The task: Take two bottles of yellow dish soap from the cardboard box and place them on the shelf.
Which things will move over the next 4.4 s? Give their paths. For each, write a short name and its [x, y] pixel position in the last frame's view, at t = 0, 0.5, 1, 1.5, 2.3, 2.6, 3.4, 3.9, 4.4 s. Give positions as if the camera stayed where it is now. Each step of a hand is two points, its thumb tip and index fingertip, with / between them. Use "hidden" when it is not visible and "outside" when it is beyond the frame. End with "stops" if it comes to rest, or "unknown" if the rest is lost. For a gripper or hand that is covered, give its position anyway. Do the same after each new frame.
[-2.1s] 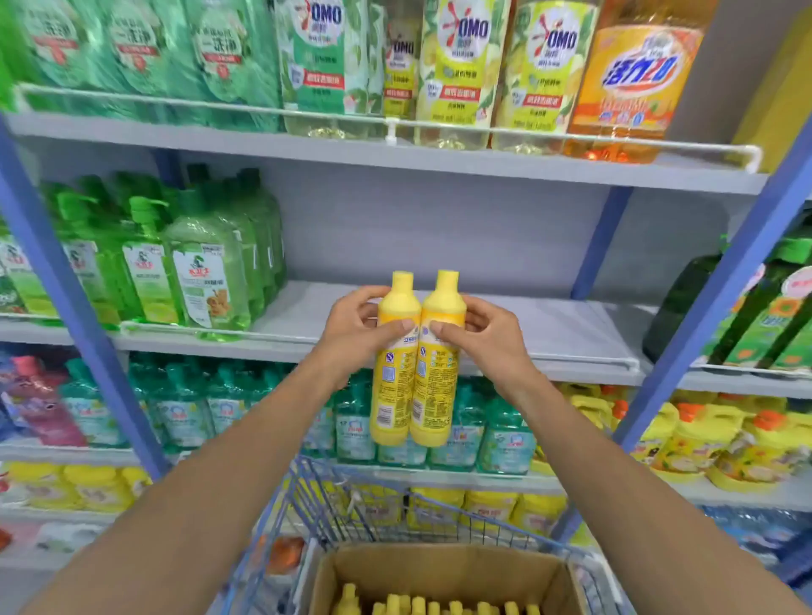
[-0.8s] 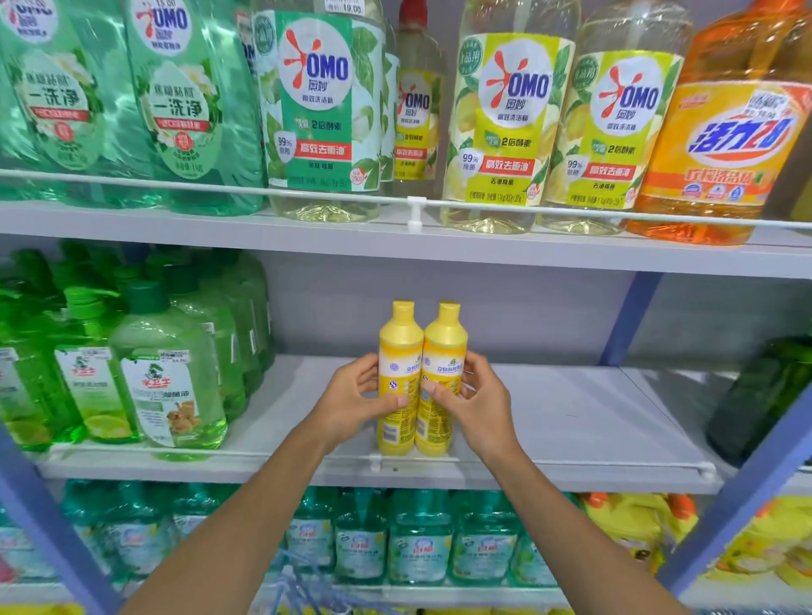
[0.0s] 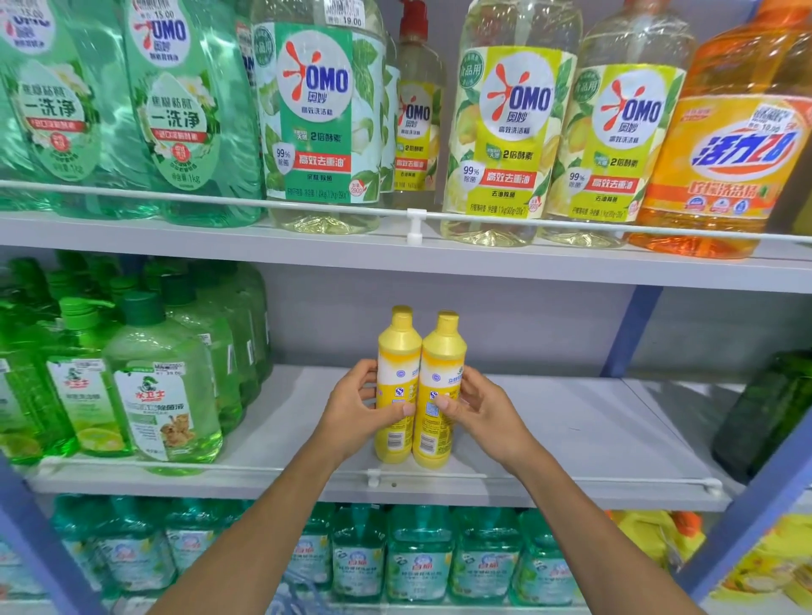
yellow dish soap bottle: [397, 385] [399, 382] [397, 375] [398, 366] [397, 325] stops
yellow dish soap bottle: [439, 389] [439, 384] [436, 378] [435, 370] [426, 328] [426, 325] stops
left hand: [411, 409]/[395, 371] [415, 409]/[389, 379] [412, 414]/[389, 381] [409, 431]/[389, 405] [405, 381]/[393, 364] [405, 374]/[392, 358] [395, 397]/[378, 376] [414, 480]/[386, 420] outside
right hand: [437, 403]/[440, 371] [440, 393]/[448, 367] [432, 404]/[443, 371] [418, 427]/[436, 403] [412, 381]/[426, 368] [411, 376]/[423, 363] [421, 387]/[433, 367] [440, 467]/[463, 408] outside

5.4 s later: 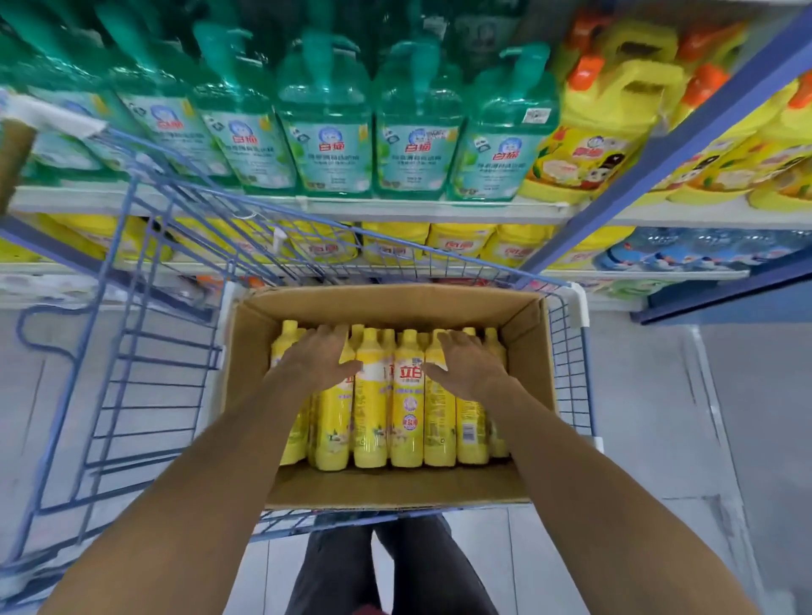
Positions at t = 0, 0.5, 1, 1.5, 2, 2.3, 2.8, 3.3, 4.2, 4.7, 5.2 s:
yellow dish soap bottle: [335, 408] [335, 408] [337, 402] [313, 250] hidden hidden hidden outside outside outside outside
yellow dish soap bottle: [439, 406] [440, 405] [436, 399] [422, 262] hidden hidden hidden outside outside outside outside
left hand: [360, 360]/[340, 329] [358, 358]/[343, 334] [358, 371]/[345, 353] [335, 202]/[322, 144] unknown
right hand: [423, 362]/[442, 333] [425, 352]/[433, 332] [413, 368]/[427, 334] [384, 207]/[416, 135] unknown

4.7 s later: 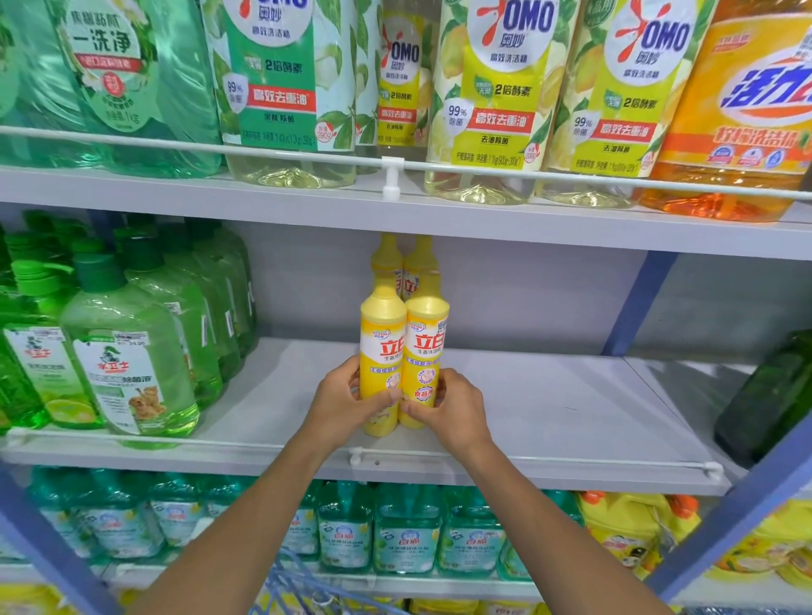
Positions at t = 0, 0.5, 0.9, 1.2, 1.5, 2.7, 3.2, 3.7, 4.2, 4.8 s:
yellow dish soap bottle: [381, 358] [378, 352] [375, 332] [378, 326] [381, 322] [387, 307] stops
yellow dish soap bottle: [422, 353] [421, 350] [415, 334] [416, 326] [418, 323] [420, 310] stops
left hand: [401, 392]/[386, 359] [395, 389]/[377, 357] [393, 369]/[371, 347] [391, 363]/[378, 343] [391, 360]/[373, 341] [394, 347]/[377, 333] [385, 385]/[372, 355] [376, 491]/[355, 426] outside outside
right hand: [398, 403]/[423, 380] [405, 402]/[420, 373] [395, 377]/[416, 355] [395, 368]/[415, 350] [398, 363]/[418, 347] [400, 351]/[418, 340] [409, 377]/[431, 349] [405, 489]/[430, 417] outside outside

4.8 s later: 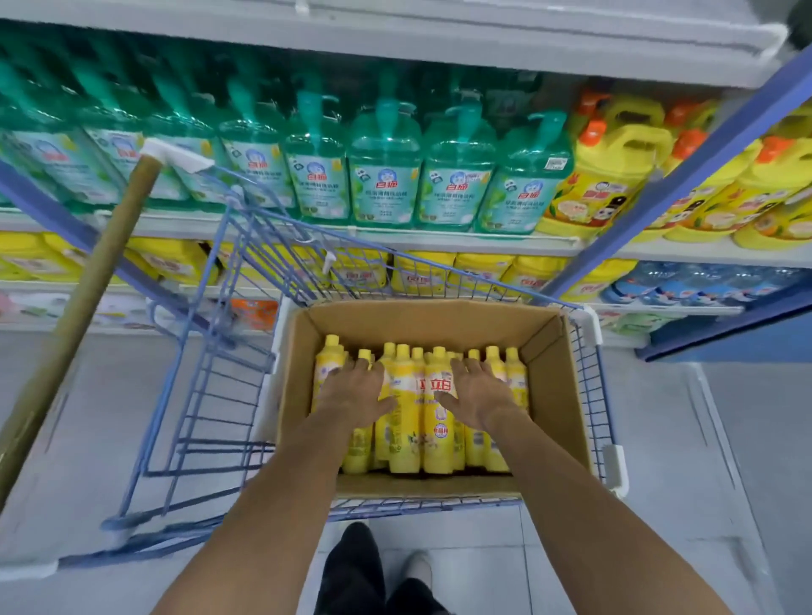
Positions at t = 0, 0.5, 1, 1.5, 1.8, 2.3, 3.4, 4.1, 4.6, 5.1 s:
yellow dish soap bottle: [403, 411] [405, 408] [407, 408] [409, 318] [393, 129] outside outside outside outside outside
yellow dish soap bottle: [438, 412] [438, 409] [437, 411] [450, 327] [464, 147] outside outside outside outside outside
left hand: [394, 397]/[376, 363] [417, 390]/[389, 372] [423, 396]/[406, 376] [423, 318]/[406, 275] [415, 133]/[394, 54] outside outside outside outside outside
right hand: [437, 390]/[458, 356] [431, 387]/[451, 364] [423, 389]/[441, 369] [438, 310]/[450, 286] [438, 107]/[470, 87] outside outside outside outside outside

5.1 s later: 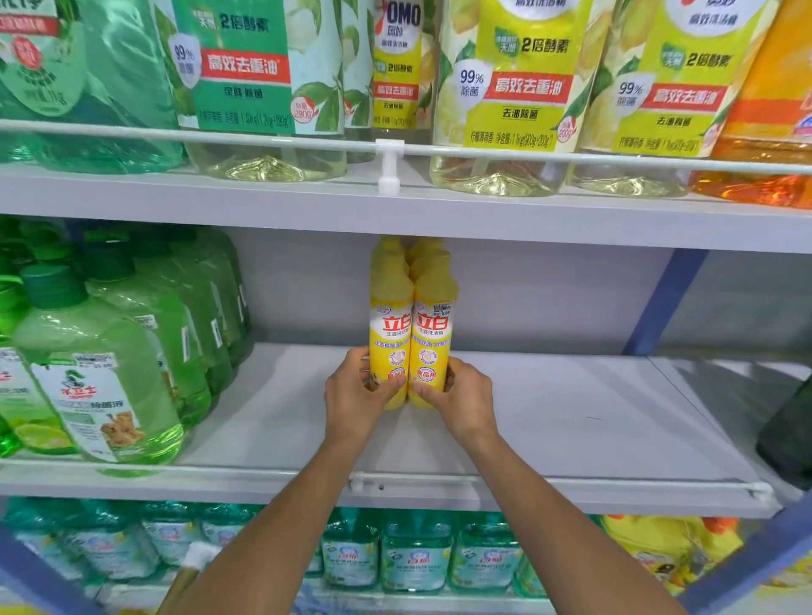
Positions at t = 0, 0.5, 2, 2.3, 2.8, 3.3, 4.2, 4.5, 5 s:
yellow dish soap bottle: [390, 335] [390, 331] [389, 269] stops
yellow dish soap bottle: [431, 335] [432, 330] [434, 271] stops
left hand: [406, 376]/[380, 354] [404, 374]/[381, 352] outside/[393, 501] outside outside outside outside outside outside
right hand: [407, 382]/[428, 362] [413, 374]/[432, 351] [445, 570]/[474, 469] outside outside outside outside outside outside

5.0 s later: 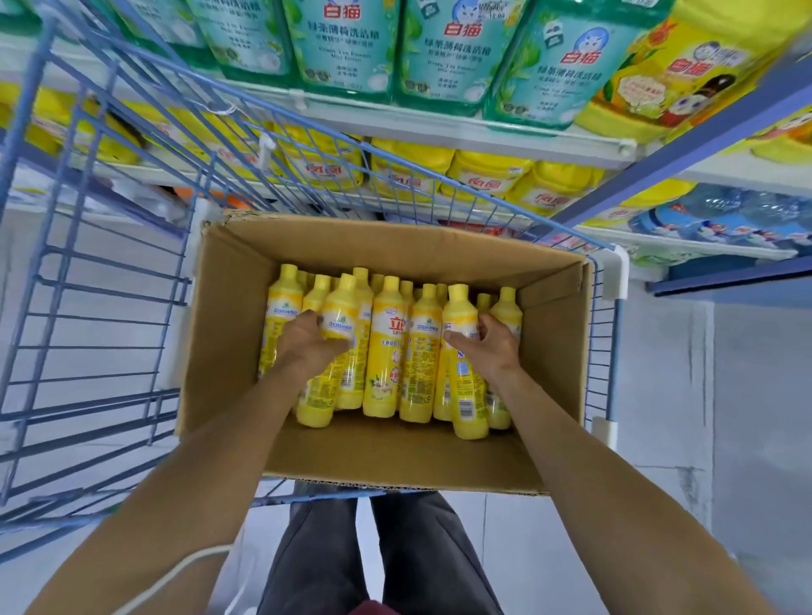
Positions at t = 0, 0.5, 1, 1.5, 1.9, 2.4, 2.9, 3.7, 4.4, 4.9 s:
yellow dish soap bottle: [327, 353] [379, 332] outside hidden hidden hidden hidden hidden hidden hidden
left hand: [351, 345]/[330, 334] [390, 333]/[379, 301] outside unknown
right hand: [440, 330]/[458, 327] [433, 316]/[443, 288] outside unknown

